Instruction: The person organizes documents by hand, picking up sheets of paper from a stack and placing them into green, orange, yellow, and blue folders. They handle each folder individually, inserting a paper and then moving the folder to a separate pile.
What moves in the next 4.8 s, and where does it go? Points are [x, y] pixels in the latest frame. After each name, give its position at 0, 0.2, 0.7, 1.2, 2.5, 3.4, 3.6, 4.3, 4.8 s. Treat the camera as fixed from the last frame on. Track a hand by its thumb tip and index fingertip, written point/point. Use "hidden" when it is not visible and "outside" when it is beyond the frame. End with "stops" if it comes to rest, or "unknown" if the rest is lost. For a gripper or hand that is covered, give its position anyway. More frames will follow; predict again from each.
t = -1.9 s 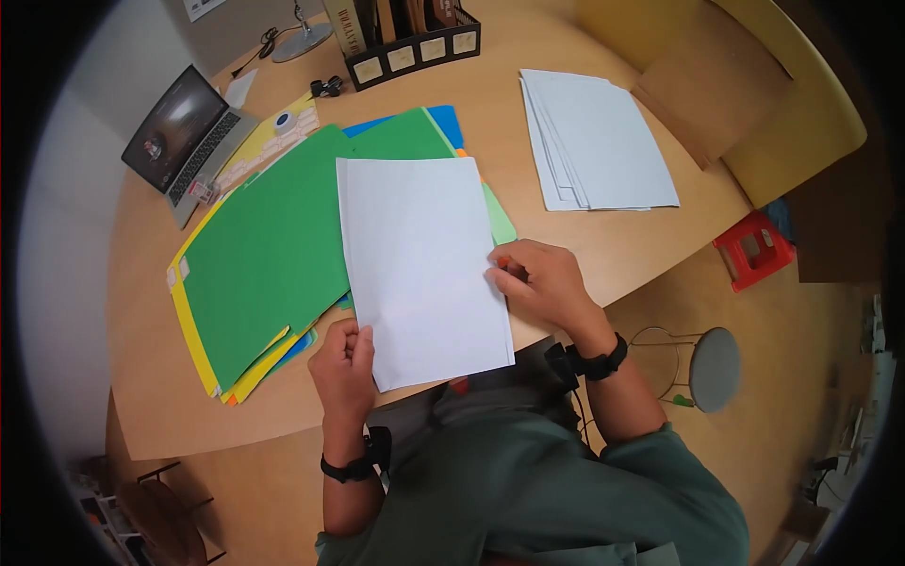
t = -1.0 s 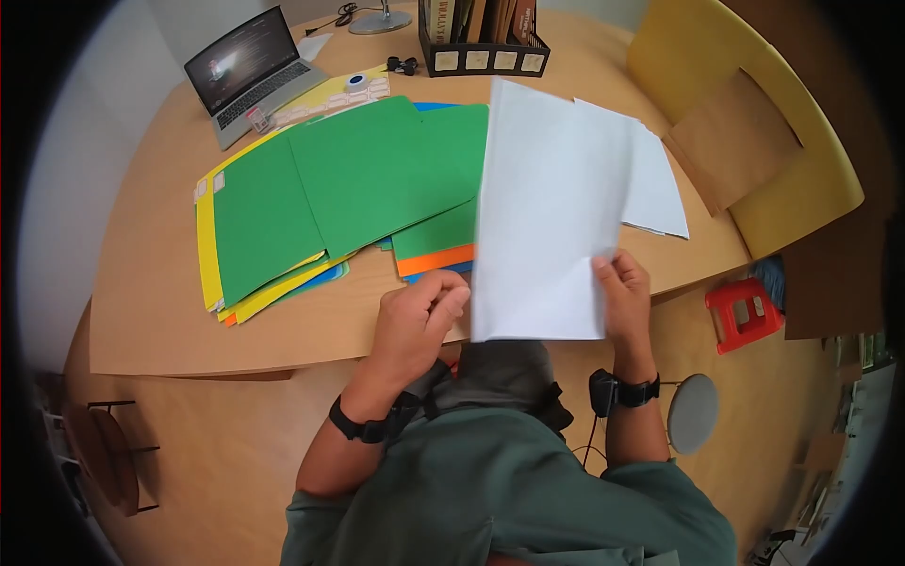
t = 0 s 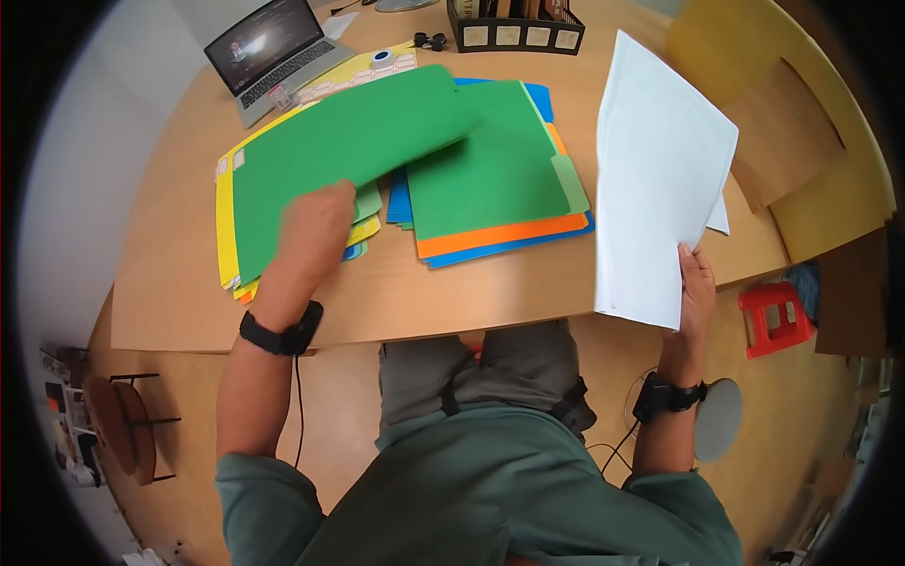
white paper sheets: [655, 184] [695, 194] [669, 208] [650, 205] [570, 205] [683, 215] [695, 229] [668, 267] [667, 261]
green folder: [375, 132] [429, 115] [486, 205] [481, 200] [416, 196] [508, 212] [513, 212] [301, 188] [306, 184]
left hand: [350, 204]/[343, 196] [361, 222]/[361, 222] [454, 307]/[442, 262] [476, 291]/[460, 245] [372, 270]/[378, 263] [428, 265]/[417, 240] [431, 261]/[435, 246] [237, 251]/[223, 239] [466, 237]/[458, 194]
right hand: [686, 245]/[671, 234] [700, 253]/[683, 240] [651, 258]/[626, 242] [639, 258]/[609, 238] [633, 228]/[615, 220] [654, 238]/[632, 238] [655, 242]/[631, 237] [665, 248]/[642, 236] [682, 252]/[645, 239]

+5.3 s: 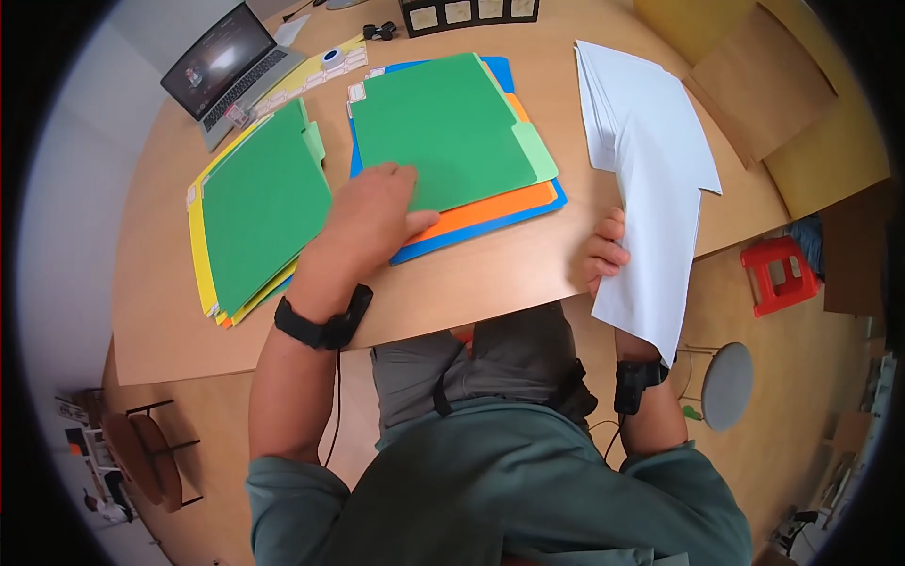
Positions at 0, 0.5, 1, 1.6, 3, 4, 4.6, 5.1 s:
white paper sheets: [652, 238] [654, 238] [629, 236] [522, 217] [493, 230] [528, 198] [469, 188] [462, 185]
green folder: [441, 130] [444, 132] [448, 145] [421, 154] [421, 134] [409, 164] [353, 170] [338, 181]
left hand: [426, 218]/[405, 181] [406, 191]/[393, 187] [390, 194]/[384, 183] [388, 197]/[378, 195] [397, 216]/[386, 209] [372, 229]/[368, 220] [360, 263]/[366, 267] [359, 269]/[366, 273]
right hand: [662, 223]/[623, 215] [663, 225]/[623, 217] [629, 227]/[586, 213] [558, 241]/[540, 223] [550, 242]/[536, 212] [586, 217]/[576, 186] [524, 196]/[513, 170] [517, 192]/[509, 166]

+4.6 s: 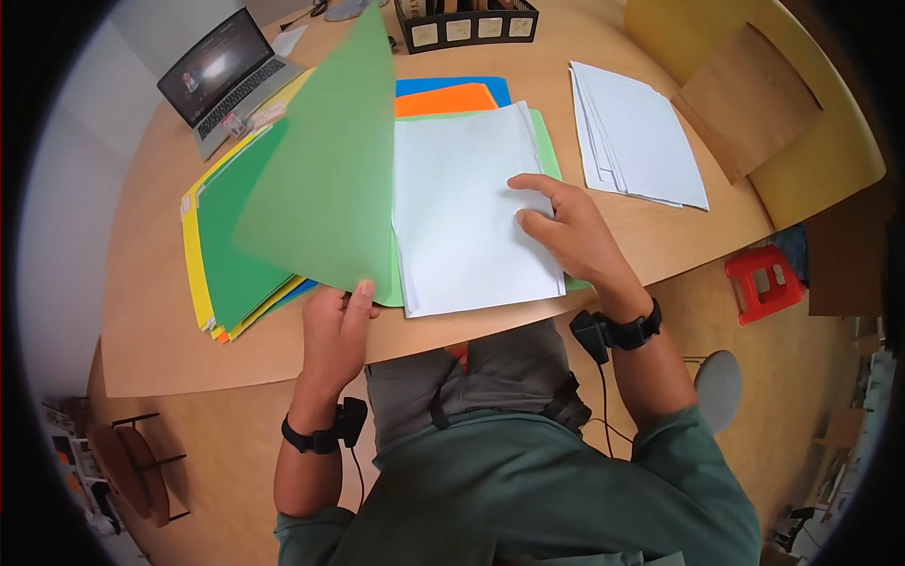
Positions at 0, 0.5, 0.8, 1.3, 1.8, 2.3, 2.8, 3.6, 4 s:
white paper sheets: [474, 209] [466, 206] [466, 202] [473, 206] [496, 269] [498, 287] stops
green folder: [375, 191] [371, 199] [370, 200] [379, 197] [474, 177] [480, 193] stops
left hand: [367, 281]/[371, 285] [365, 287]/[371, 291] [368, 289]/[369, 293] [379, 291]/[377, 287] [395, 296]/[393, 282] [396, 297]/[395, 287] [395, 296]/[396, 286] [408, 307]/[403, 293] [408, 302]/[404, 295]
right hand: [527, 218]/[516, 192] [519, 214]/[511, 188] [521, 212]/[512, 185] [548, 223]/[547, 197] [553, 227]/[549, 206] [550, 227]/[547, 206] [551, 227]/[546, 206] stops

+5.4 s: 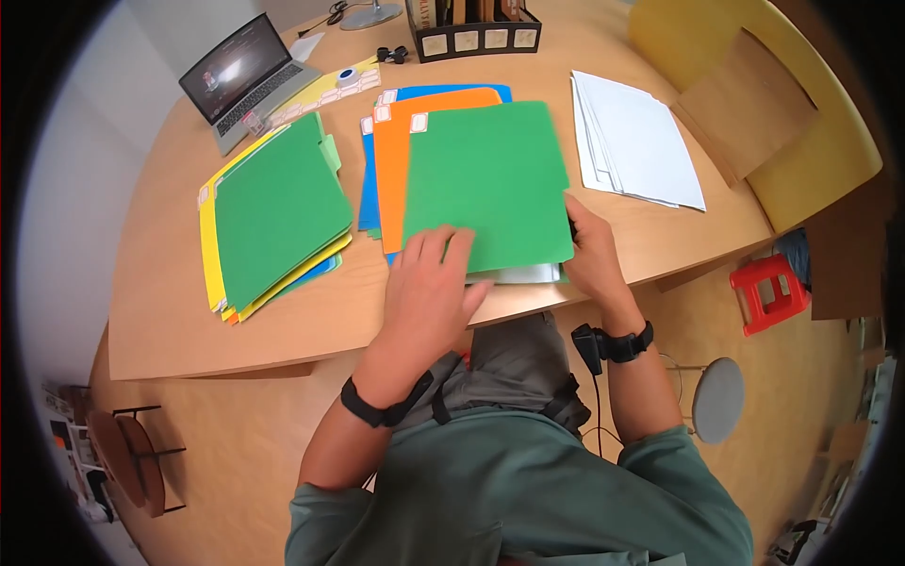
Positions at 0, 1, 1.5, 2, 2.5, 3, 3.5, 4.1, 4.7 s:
white paper sheets: [520, 275] [510, 240] hidden hidden hidden hidden hidden hidden hidden
green folder: [485, 187] [472, 164] [483, 191] [461, 157] [278, 206] stops
orange folder: [392, 163] [392, 163] [392, 163] [392, 163] [392, 163] [392, 163] [392, 163] [470, 164] [441, 140]
left hand: [478, 281]/[466, 235] [419, 247]/[411, 237] [406, 258]/[396, 247] [367, 236]/[375, 232] [214, 289]/[205, 278] [373, 295]/[369, 278] [433, 245]/[427, 184] [429, 250]/[423, 198] [410, 216]/[401, 220]
right hand: [544, 220]/[541, 196] [555, 222]/[548, 201] [557, 216]/[559, 197] [567, 208]/[566, 192] [554, 214]/[552, 200] [618, 198]/[621, 177] [626, 196]/[633, 163] [643, 184]/[641, 164] [654, 175]/[650, 165]

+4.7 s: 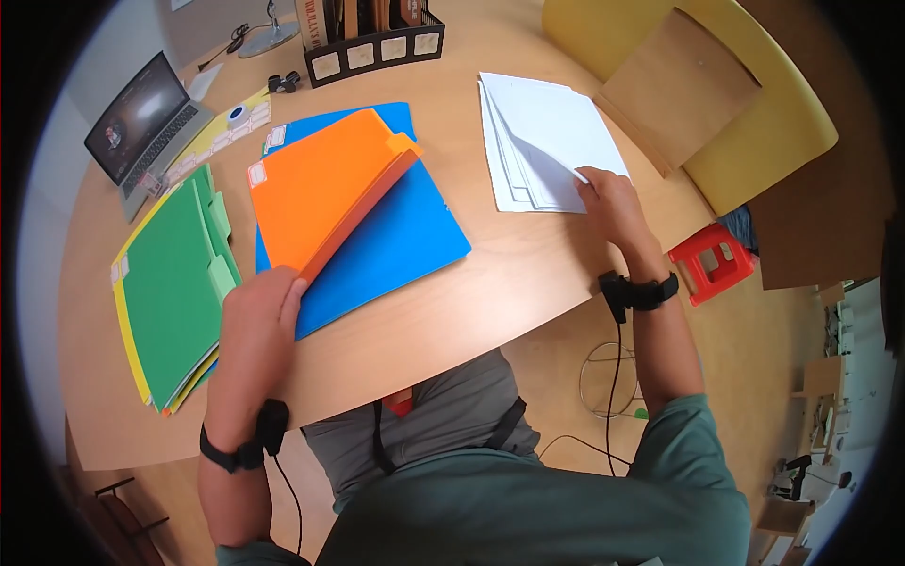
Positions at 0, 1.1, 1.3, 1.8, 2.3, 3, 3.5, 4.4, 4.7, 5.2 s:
orange folder: [325, 191] [318, 255] [328, 270] [303, 294] [317, 304] [255, 335] [270, 312] [237, 320] stops
white paper sheets: [559, 133] [502, 185] [482, 194] [492, 205] [501, 211] [512, 199] [506, 181] [370, 272] stops
left hand: [303, 291]/[296, 295] [317, 383]/[310, 383] [327, 390]/[324, 389] [334, 393]/[329, 390] [337, 392]/[327, 378] [275, 386]/[271, 365] [279, 387]/[275, 365] [284, 387]/[285, 373] [285, 387]/[287, 376] [288, 386]/[292, 382]
right hand: [581, 184]/[575, 173] [519, 231]/[500, 229] [483, 234]/[468, 255] [469, 251]/[456, 264] [456, 282]/[441, 276] [484, 265]/[488, 269] [498, 253]/[488, 202] [368, 373]/[359, 367] [372, 381]/[364, 375] [379, 398]/[367, 372]

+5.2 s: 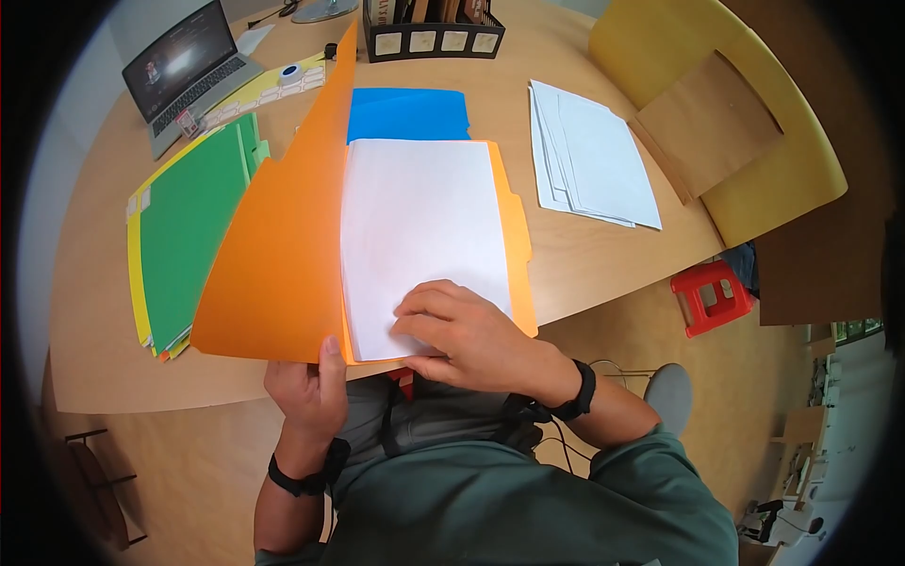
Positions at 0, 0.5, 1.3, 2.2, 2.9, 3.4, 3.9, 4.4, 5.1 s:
orange folder: [325, 241] [330, 247] [348, 236] [351, 237] [394, 213] [406, 221] [348, 221] [439, 218] [444, 230]
white paper sheets: [426, 241] [429, 240] hidden hidden [478, 290] [398, 338] [435, 235] [464, 313] [477, 329]
left hand: [319, 337]/[323, 334] [334, 338]/[336, 337] [348, 341]/[344, 336] [343, 339]/[343, 334] [364, 342]/[357, 316] [364, 342]/[359, 329] [333, 316]/[330, 307] [363, 326]/[365, 311] [351, 324]/[354, 321]

